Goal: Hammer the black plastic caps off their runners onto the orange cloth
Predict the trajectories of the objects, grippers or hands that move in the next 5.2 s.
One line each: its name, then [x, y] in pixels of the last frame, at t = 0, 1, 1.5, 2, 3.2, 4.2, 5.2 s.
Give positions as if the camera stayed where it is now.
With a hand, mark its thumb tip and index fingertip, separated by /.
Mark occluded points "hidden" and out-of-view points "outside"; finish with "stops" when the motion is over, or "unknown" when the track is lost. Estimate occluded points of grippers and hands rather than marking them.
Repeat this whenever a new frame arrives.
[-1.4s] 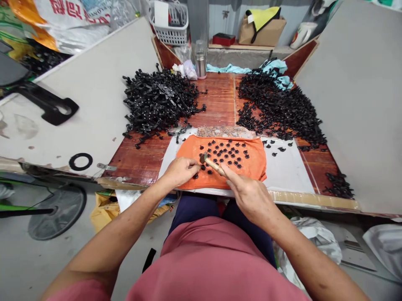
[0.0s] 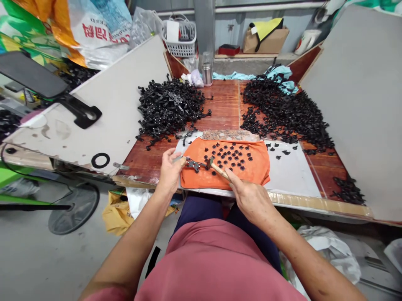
green-headed hammer with wooden handle: [222, 173] [245, 182] [240, 195] [241, 181] [234, 170] [249, 187] [248, 188]
black plastic runner strip: [193, 165] [197, 175] [201, 181] [202, 181] [213, 183] [200, 170] [200, 168]
left hand: [185, 158]/[176, 151] [204, 168]/[197, 172] [213, 172]/[206, 179] [212, 173]/[206, 179] [216, 191]/[218, 177] [205, 160]/[200, 162] [203, 159]/[201, 160]
right hand: [233, 185]/[226, 169] [255, 197]/[244, 176] [250, 210]/[241, 189] [253, 198]/[243, 177] [230, 187]/[228, 173] [243, 199]/[241, 197] [248, 200]/[243, 191]

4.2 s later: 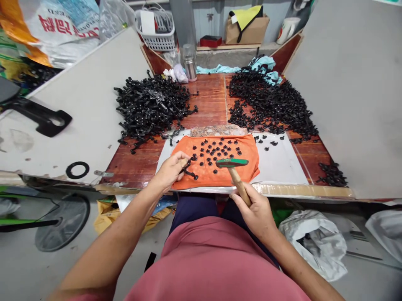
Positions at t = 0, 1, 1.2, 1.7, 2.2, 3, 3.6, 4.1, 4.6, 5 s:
green-headed hammer with wooden handle: [238, 182] [238, 183] [236, 182] [225, 170] [210, 161] [208, 159] [245, 165] [276, 157] [298, 92] [286, 107]
left hand: [192, 158]/[188, 161] [191, 158]/[189, 159] [191, 159]/[190, 159] [192, 158]/[190, 159] [191, 160]/[192, 159] [190, 160]/[189, 157] [159, 126]/[159, 122] [187, 120]/[187, 117] [207, 134]/[206, 133] [208, 134]/[205, 133]
right hand: [233, 194]/[231, 193] [238, 195]/[234, 186] [237, 195]/[233, 187] [234, 183]/[227, 167] [219, 170]/[209, 155] [218, 168]/[206, 153] [254, 178]/[245, 161] [284, 164]/[275, 154] [292, 100]/[297, 99] [281, 114]/[285, 112]

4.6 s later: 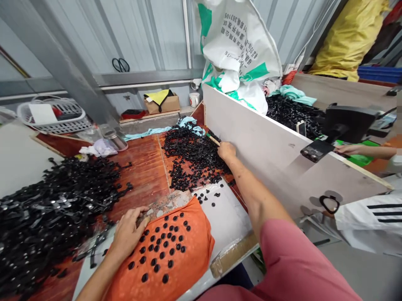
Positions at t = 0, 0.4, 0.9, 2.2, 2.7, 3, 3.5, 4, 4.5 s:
green-headed hammer with wooden handle: [217, 143] [215, 155] [230, 159] [185, 234] [199, 229] [200, 229] [165, 252] [147, 245] [147, 253]
black plastic runner strip: hidden hidden hidden [91, 300] [116, 290] [121, 290] [120, 291] [124, 291] [122, 293]
left hand: [148, 217]/[148, 211] [150, 216]/[147, 211] [150, 216]/[147, 211] [92, 292]/outside [117, 278]/outside [122, 277]/outside [122, 276]/[117, 300] [123, 275]/[121, 297] [123, 276]/[120, 299]
right hand: [216, 150]/[219, 147] [213, 162]/[216, 158] [226, 171]/[228, 168] [181, 254]/[181, 249] [199, 248]/[199, 239] [198, 248]/[198, 239] [180, 262]/[167, 246] [160, 261]/[147, 244] [161, 264]/[148, 247]

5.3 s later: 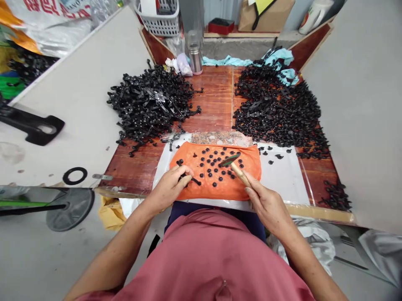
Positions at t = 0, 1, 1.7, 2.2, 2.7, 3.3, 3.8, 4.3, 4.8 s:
green-headed hammer with wooden handle: [241, 175] [233, 182] [234, 183] [228, 182] [221, 178] [216, 180] [216, 178] [232, 176] [212, 163]
black plastic runner strip: [188, 175] [192, 173] [192, 178] [191, 178] [192, 178] [190, 181] [191, 180] [189, 159] [203, 175]
left hand: [190, 175]/[192, 178] [193, 173]/[192, 177] [191, 176]/[188, 184] [191, 176]/[190, 183] [190, 176]/[191, 182] [182, 178]/[187, 174] [185, 187]/[193, 188] [188, 156]/[186, 152] [199, 174]/[200, 172]
right hand: [248, 189]/[242, 171] [243, 195]/[235, 179] [243, 196]/[235, 181] [239, 195]/[231, 180] [230, 192]/[221, 174] [226, 190]/[217, 175] [227, 189]/[219, 172] [241, 190]/[234, 172] [211, 179]/[212, 177]

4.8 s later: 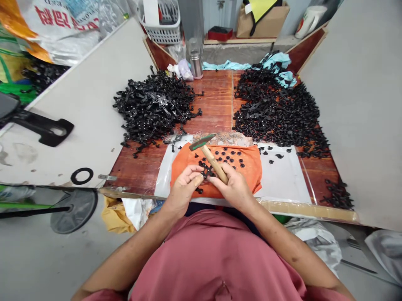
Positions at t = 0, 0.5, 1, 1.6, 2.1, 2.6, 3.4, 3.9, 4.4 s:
green-headed hammer with wooden handle: [213, 161] [219, 162] [246, 172] [228, 171] [217, 169] [226, 165] [307, 122] [284, 108] [294, 122]
black plastic runner strip: [205, 173] [203, 182] [198, 169] [199, 171] [199, 170] [194, 167] hidden hidden hidden
left hand: [201, 172]/[202, 171] [199, 173]/[203, 171] [194, 160]/[197, 163] [195, 160]/[195, 159] [194, 160]/[193, 159] [187, 153]/[187, 150] [200, 160]/[198, 163] [198, 173]/[203, 170] [221, 153]/[224, 142]
right hand: [212, 177]/[214, 176] [215, 179]/[212, 174] [244, 186]/[241, 177] [237, 183]/[230, 165] [229, 179]/[220, 163] [234, 178]/[227, 161] [302, 132]/[298, 130] [284, 115]/[285, 115] [281, 127]/[279, 130]

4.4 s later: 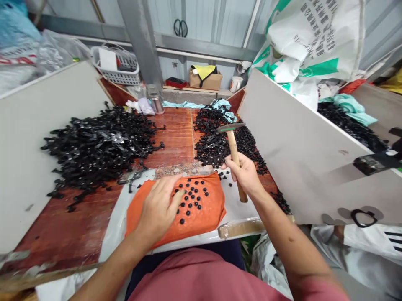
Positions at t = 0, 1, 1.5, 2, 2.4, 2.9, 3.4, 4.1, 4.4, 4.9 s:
green-headed hammer with wooden handle: [234, 154] [206, 209] [193, 211] [181, 199] [180, 199] [177, 204] [205, 197] [202, 201] [194, 200] [182, 198]
black plastic runner strip: hidden [156, 215] [154, 215] [156, 216] [157, 216] [155, 217] [155, 195] stops
left hand: [180, 190]/[183, 177] [154, 207]/[155, 217] [154, 208]/[151, 219] [156, 208]/[152, 219] [156, 207]/[152, 218] [153, 209]/[151, 218] [155, 199]/[159, 198] [158, 197]/[158, 200] stops
right hand: [226, 159]/[226, 160] [211, 221]/[203, 206] [203, 222]/[194, 206] [193, 209]/[182, 194] [191, 210]/[179, 194] [188, 212]/[176, 197] [214, 209]/[207, 191] [210, 212]/[204, 195] [204, 210]/[195, 194] [191, 205]/[182, 190]

